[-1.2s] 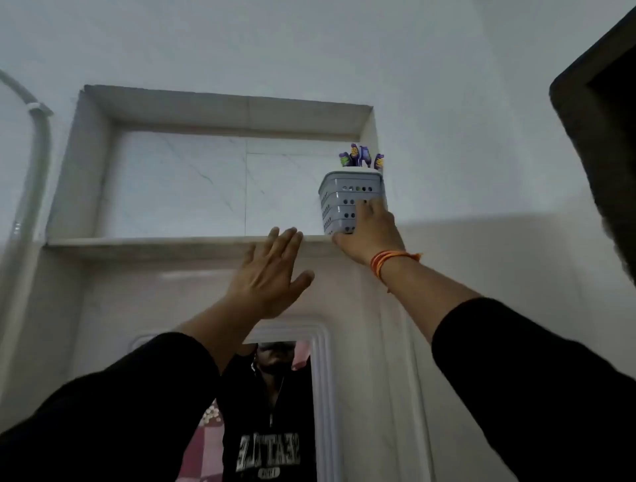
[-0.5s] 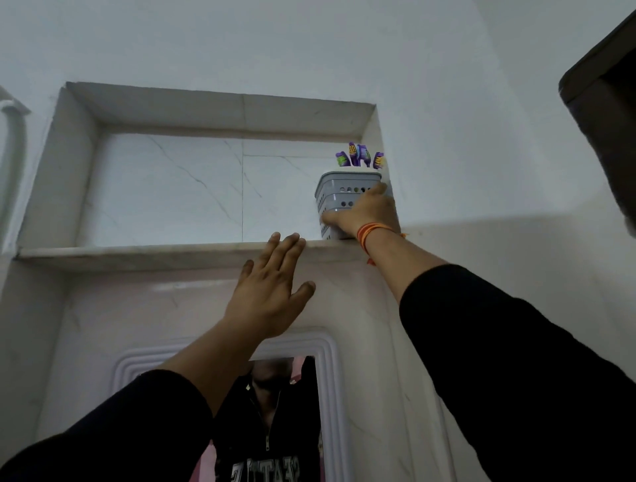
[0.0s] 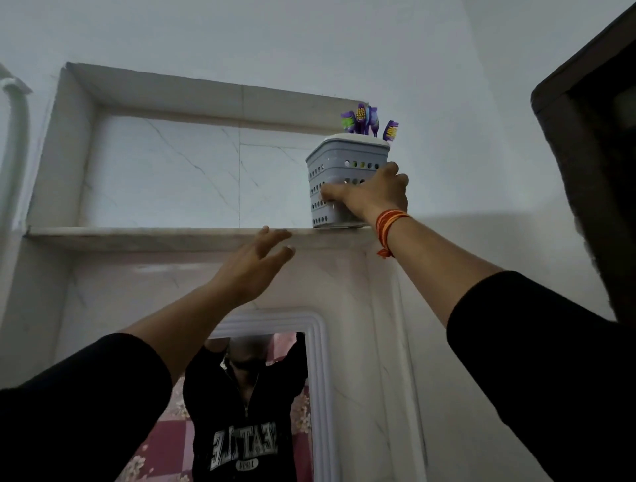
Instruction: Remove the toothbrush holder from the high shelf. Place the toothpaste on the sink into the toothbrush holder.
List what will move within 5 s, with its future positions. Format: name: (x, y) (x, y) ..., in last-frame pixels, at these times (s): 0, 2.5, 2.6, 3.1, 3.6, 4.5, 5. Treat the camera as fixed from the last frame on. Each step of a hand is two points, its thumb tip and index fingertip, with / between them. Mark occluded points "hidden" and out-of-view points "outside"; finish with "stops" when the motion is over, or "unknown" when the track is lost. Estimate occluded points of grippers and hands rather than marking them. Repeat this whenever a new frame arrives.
gray toothbrush holder with toothbrushes: (347, 181) outside outside outside outside outside outside
left hand: (293, 246)/(292, 229) outside outside outside outside outside outside
right hand: (322, 188)/(378, 170) outside outside outside outside outside outside

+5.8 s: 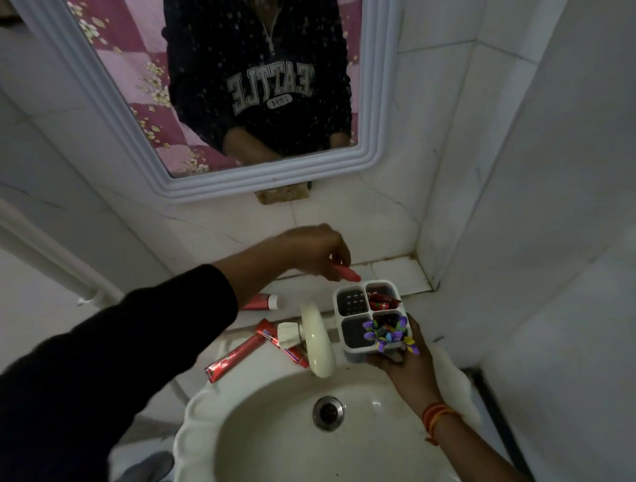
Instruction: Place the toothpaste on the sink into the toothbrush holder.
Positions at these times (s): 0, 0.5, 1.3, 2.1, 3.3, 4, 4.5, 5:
red toothpaste tube: (341, 270) (356, 331) (351, 337) stops
red toothpaste tube: (284, 345) (284, 345) (286, 352) (263, 300) (358, 333) stops
red toothpaste tube: (237, 356) (237, 356) (237, 356) (237, 356) (243, 352) (316, 289) (355, 293) (356, 306)
left hand: (337, 276)/(345, 263) (358, 318)/(361, 318) (258, 338)/(266, 333) (259, 276)/(264, 266) (262, 338)/(245, 341) (313, 287)/(311, 269) (349, 278)/(351, 259) (322, 277)/(324, 274)
right hand: (372, 361)/(385, 322) (374, 361)/(387, 323) (369, 363)/(389, 325) (367, 364)/(388, 325) (368, 363)/(387, 327) (352, 366)/(378, 325) (361, 365)/(382, 322) (355, 366)/(380, 323)

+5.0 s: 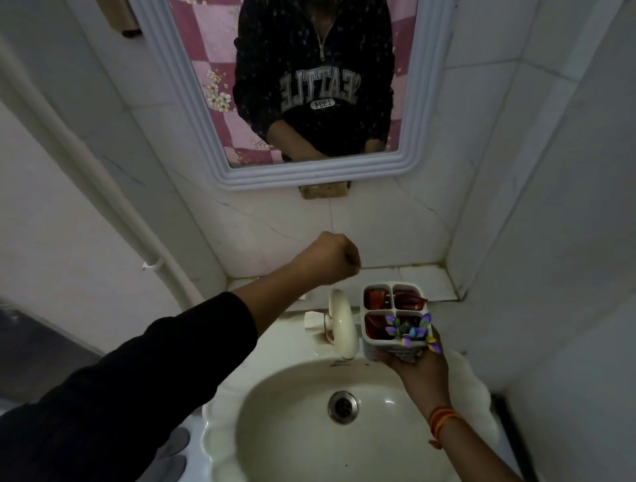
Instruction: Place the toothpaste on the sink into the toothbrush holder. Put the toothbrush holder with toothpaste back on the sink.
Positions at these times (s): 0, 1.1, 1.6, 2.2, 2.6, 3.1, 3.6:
gray toothbrush holder with toothbrushes: (395, 320) (394, 322) (395, 323) (393, 321) (394, 322) (413, 293) (428, 265)
red toothpaste tube with white cap: hidden (341, 272) (374, 293) (378, 294) (373, 297) (391, 268) (391, 268)
left hand: (352, 270)/(354, 268) (350, 280)/(360, 255) (388, 272)/(374, 268) (384, 282)/(383, 261) (372, 289)/(361, 284) (399, 235)/(382, 265) (411, 221)/(405, 241)
right hand: (376, 357)/(404, 320) (377, 360)/(404, 325) (384, 360)/(407, 323) (383, 360)/(407, 323) (382, 359)/(407, 321) (411, 326)/(426, 298) (425, 294)/(442, 272)

